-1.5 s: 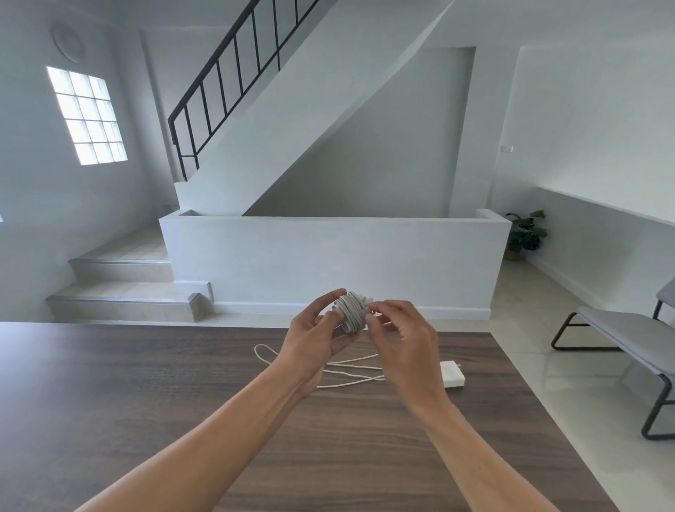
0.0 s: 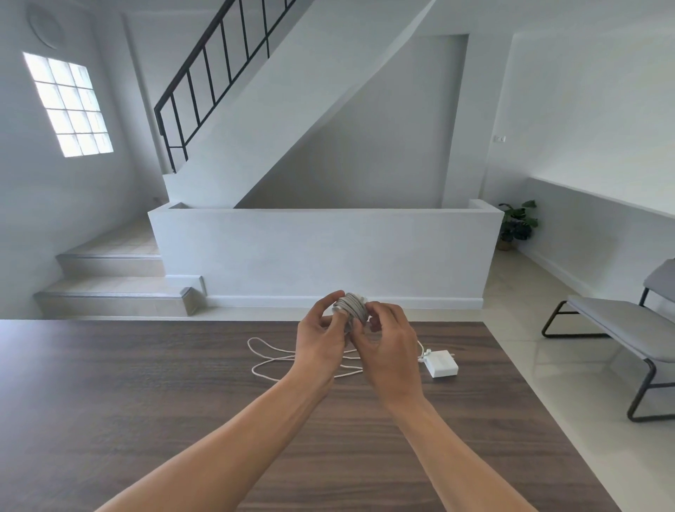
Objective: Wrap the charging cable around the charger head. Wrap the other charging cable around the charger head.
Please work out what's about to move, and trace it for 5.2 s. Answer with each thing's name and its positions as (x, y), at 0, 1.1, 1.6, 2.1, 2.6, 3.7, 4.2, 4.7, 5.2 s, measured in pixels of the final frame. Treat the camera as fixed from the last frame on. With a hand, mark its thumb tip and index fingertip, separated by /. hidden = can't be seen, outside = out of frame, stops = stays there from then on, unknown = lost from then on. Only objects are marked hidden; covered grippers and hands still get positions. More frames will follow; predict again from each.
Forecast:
small white charger with coiled cable: (351, 310) (354, 310) (355, 303) (350, 309) (349, 309) (207, 419) (187, 471) stops
left hand: (345, 315)/(349, 296) (347, 314)/(352, 295) (349, 306)/(351, 288) (345, 309)/(347, 292) (341, 310)/(340, 290) (189, 428)/(197, 415) (169, 476)/(177, 470) (165, 481)/(173, 461) (246, 382)/(243, 388)
right hand: (354, 322)/(361, 308) (355, 319)/(365, 307) (352, 313)/(368, 304) (350, 318)/(364, 313) (363, 312)/(380, 293) (233, 411)/(224, 412) (212, 467)/(205, 468) (235, 455)/(228, 457) (287, 391)/(282, 405)

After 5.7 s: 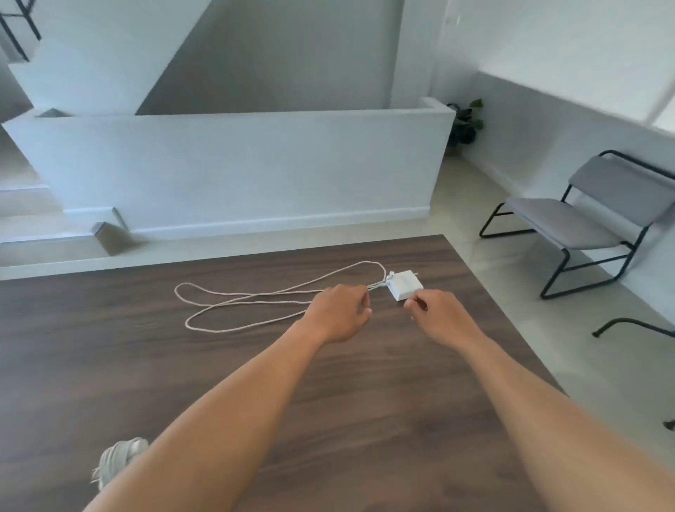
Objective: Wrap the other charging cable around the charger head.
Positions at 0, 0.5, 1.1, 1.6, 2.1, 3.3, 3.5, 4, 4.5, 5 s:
square white charger with long cable: (404, 285) (404, 285) (404, 281) (398, 233) (349, 126) (333, 186) (326, 186) (313, 182) (302, 173) (296, 154)
left hand: (368, 308)/(364, 306) (405, 291)/(400, 275) (407, 291)/(402, 262) (420, 241)/(386, 228) (347, 102)/(336, 127) (334, 170)/(329, 171) (328, 165)/(330, 167) (311, 166)/(306, 168) (292, 150)/(300, 165) (282, 135)/(290, 136)
right hand: (411, 303)/(410, 318) (430, 286)/(430, 275) (416, 286)/(421, 266) (415, 250)/(407, 245) (341, 186)/(330, 202) (344, 138)/(342, 165) (338, 148)/(328, 171) (336, 149)/(312, 152) (316, 171)/(289, 146) (307, 194)/(291, 187)

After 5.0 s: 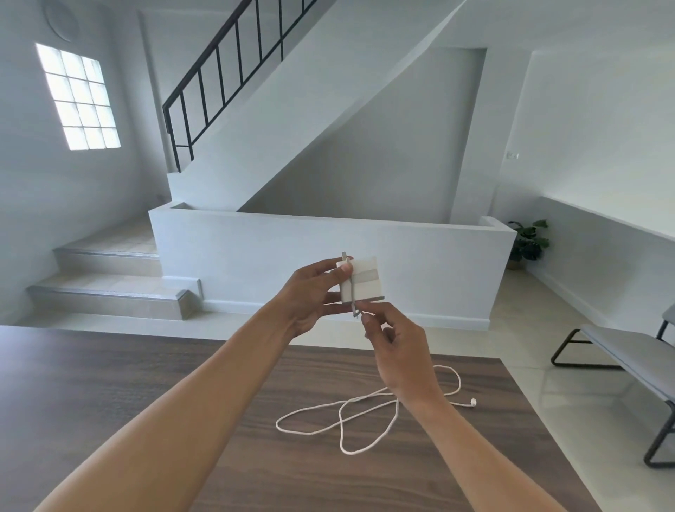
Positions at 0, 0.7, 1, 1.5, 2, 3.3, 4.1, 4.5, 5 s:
square white charger with long cable: (361, 281) (383, 300) (387, 316) (386, 313) (380, 301) (381, 276) (347, 313) (348, 286) (356, 266)
left hand: (352, 266)/(358, 265) (376, 279)/(383, 286) (384, 296)/(391, 296) (383, 293)/(380, 311) (379, 282)/(383, 290) (372, 248)/(385, 274) (347, 286)/(339, 312) (347, 262)/(346, 287) (346, 244)/(354, 266)
right hand: (365, 314)/(353, 307) (386, 309)/(382, 317) (395, 292)/(399, 308) (392, 277)/(392, 297) (392, 270)/(384, 286) (388, 296)/(386, 313) (357, 282)/(366, 303) (364, 264)/(355, 273) (362, 295)/(352, 282)

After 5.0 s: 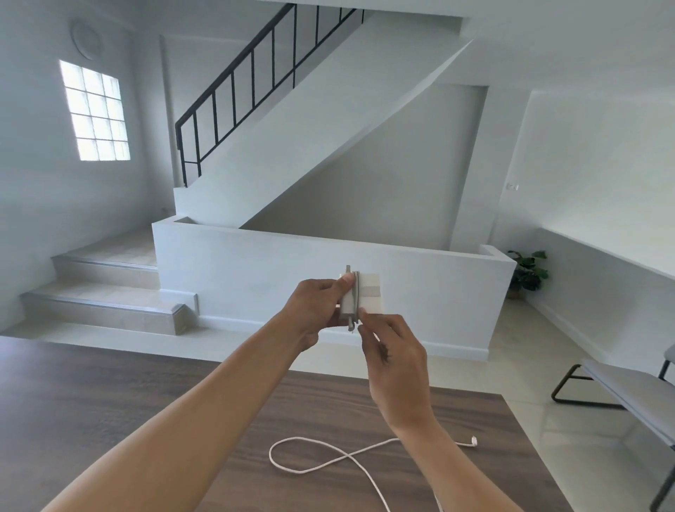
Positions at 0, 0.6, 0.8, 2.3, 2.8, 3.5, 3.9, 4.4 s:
square white charger with long cable: (361, 297) (376, 328) (367, 357) (370, 304) (371, 347) (350, 332) (340, 304) (344, 296)
left hand: (352, 274)/(358, 295) (377, 300)/(370, 328) (375, 329)/(366, 353) (355, 283)/(360, 305) (370, 319)/(370, 330) (346, 306)/(342, 325) (330, 283)/(332, 302) (332, 274)/(340, 292)
right hand: (366, 327)/(357, 314) (388, 341)/(383, 354) (379, 331)/(380, 353) (374, 342)/(366, 339) (391, 344)/(380, 353) (369, 310)/(358, 317) (349, 330)/(339, 315) (353, 330)/(348, 331)

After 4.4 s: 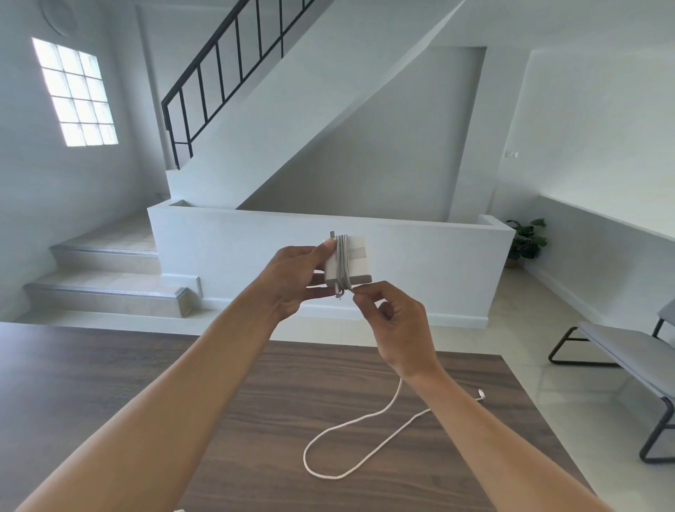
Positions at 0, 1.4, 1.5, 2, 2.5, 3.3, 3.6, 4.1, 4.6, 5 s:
square white charger with long cable: (347, 262) (374, 298) (372, 297) (373, 299) (373, 294) (342, 280) (347, 279) (347, 312) (334, 301) (332, 296)
left hand: (334, 241)/(343, 259) (377, 265)/(375, 285) (384, 272)/(372, 280) (378, 288)/(373, 279) (373, 279)/(372, 275) (351, 272)/(348, 274) (353, 268)/(352, 270) (355, 309)/(354, 300) (351, 288)/(339, 287) (344, 271)/(337, 279)
right hand: (357, 294)/(352, 296) (386, 275)/(381, 291) (383, 274)/(380, 291) (380, 273)/(377, 293) (385, 264)/(407, 284) (360, 308)/(344, 291) (358, 312)/(357, 326) (362, 285)/(368, 299) (354, 281)/(344, 296) (348, 300)/(334, 281)

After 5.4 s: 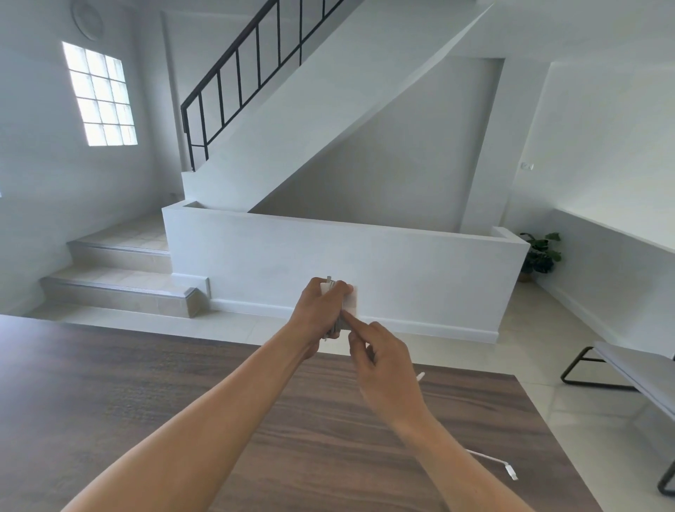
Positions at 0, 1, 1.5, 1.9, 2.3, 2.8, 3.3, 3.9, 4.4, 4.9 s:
square white charger with long cable: (339, 305) (341, 335) (344, 316) (357, 310) (362, 307) (377, 317) (366, 341) (358, 315) (355, 310) (361, 326)
left hand: (347, 286)/(345, 289) (356, 316)/(353, 320) (360, 292)/(352, 302) (375, 283)/(372, 302) (382, 283)/(379, 295) (398, 310)/(389, 304) (384, 335)/(378, 325) (381, 293)/(372, 310) (379, 293)/(373, 295) (387, 322)/(375, 313)
right hand: (355, 335)/(338, 312) (369, 301)/(373, 312) (368, 298)/(360, 310) (378, 333)/(364, 310) (383, 361)/(368, 337) (395, 322)/(393, 335) (400, 313)/(398, 328) (376, 333)/(363, 322) (380, 362)/(367, 340) (393, 314)/(391, 324)

